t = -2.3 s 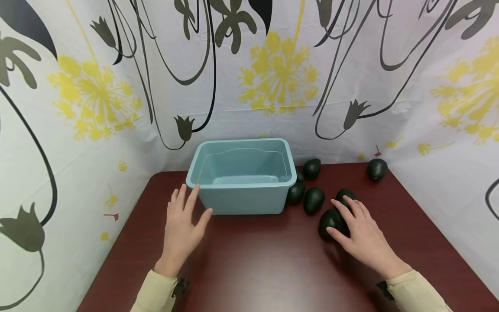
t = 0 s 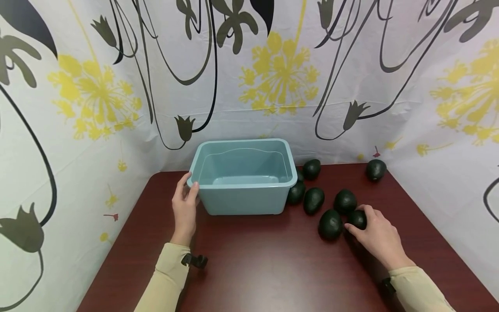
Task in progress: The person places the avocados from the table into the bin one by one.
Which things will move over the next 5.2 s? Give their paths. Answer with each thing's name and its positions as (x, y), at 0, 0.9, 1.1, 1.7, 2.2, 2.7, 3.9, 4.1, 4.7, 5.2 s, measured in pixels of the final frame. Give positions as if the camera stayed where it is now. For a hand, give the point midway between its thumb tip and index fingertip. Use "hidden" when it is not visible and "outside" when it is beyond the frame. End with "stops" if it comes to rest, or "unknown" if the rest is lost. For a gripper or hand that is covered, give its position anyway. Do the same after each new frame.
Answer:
dark green avocado: (357, 220) (365, 220) (366, 218) (366, 212) (364, 209) (359, 205) (345, 196) (345, 196) (341, 193) (336, 191)
right hand: (356, 217) (367, 217) (368, 216) (368, 211) (365, 207) (361, 203) (348, 196) (347, 196) (344, 193) (340, 191)

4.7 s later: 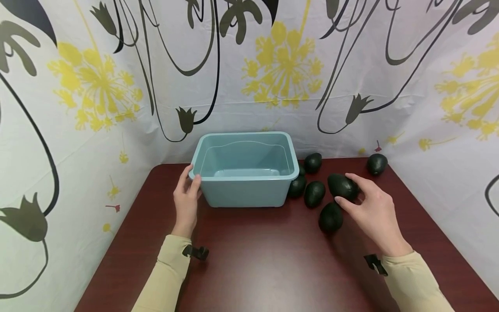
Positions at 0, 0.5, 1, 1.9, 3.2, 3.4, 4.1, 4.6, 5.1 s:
dark green avocado: (343, 187) (339, 185) (335, 183) (329, 177) (311, 163) (306, 161) (290, 154) (277, 148) (267, 143)
right hand: (346, 187) (343, 186) (338, 183) (332, 177) (314, 164) (310, 161) (293, 154) (279, 148) (269, 143)

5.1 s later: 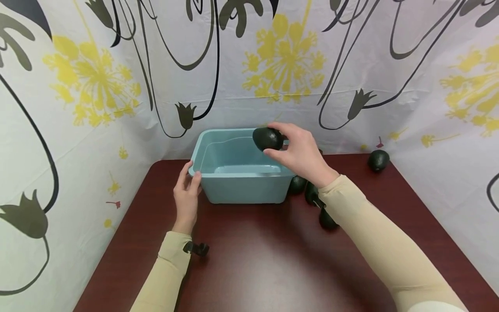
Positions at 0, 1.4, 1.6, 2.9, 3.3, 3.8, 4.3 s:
dark green avocado: (267, 140) (257, 147) (257, 148) (223, 168) stops
right hand: (270, 139) (258, 147) (258, 147) (257, 150) (258, 150) (264, 151) (272, 155)

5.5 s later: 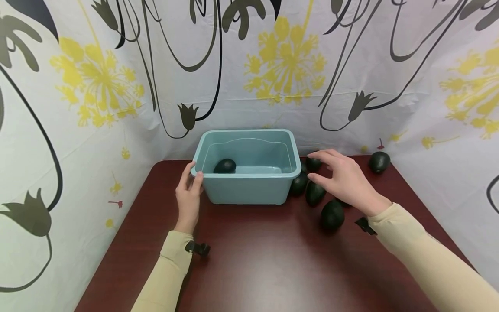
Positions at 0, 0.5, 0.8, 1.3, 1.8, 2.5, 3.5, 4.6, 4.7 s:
right hand: (313, 167) (322, 175) (325, 181) (328, 191) (330, 199) (332, 210) stops

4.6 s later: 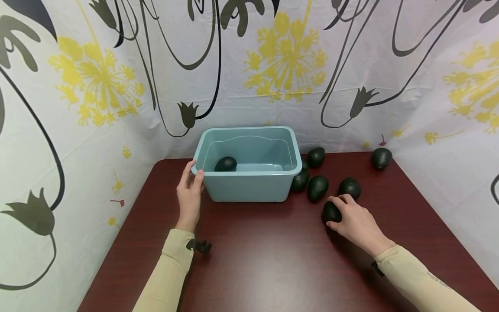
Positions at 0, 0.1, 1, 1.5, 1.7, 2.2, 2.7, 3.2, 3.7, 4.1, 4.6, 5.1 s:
dark green avocado: (333, 213) (334, 213) (336, 213) (338, 211) (339, 209) (338, 206) (336, 202) (335, 193) (335, 182) (334, 177) (333, 172) (330, 166)
right hand: (333, 211) (334, 211) (337, 211) (339, 209) (339, 207) (338, 204) (337, 200) (336, 192) (338, 181) (337, 175) (336, 170) (332, 165)

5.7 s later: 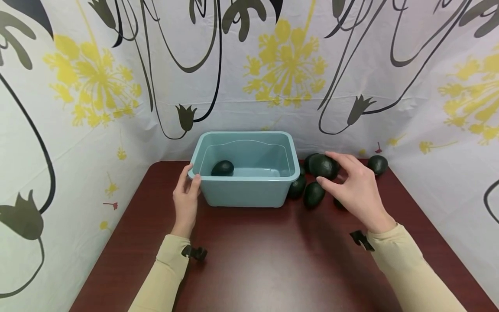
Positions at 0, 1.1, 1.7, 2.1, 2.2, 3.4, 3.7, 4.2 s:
dark green avocado: (324, 167) (301, 152) (285, 147) (273, 146) (270, 146) (261, 152) stops
right hand: (327, 165) (304, 151) (288, 146) (276, 145) (273, 144) (262, 149) (261, 151) (259, 152)

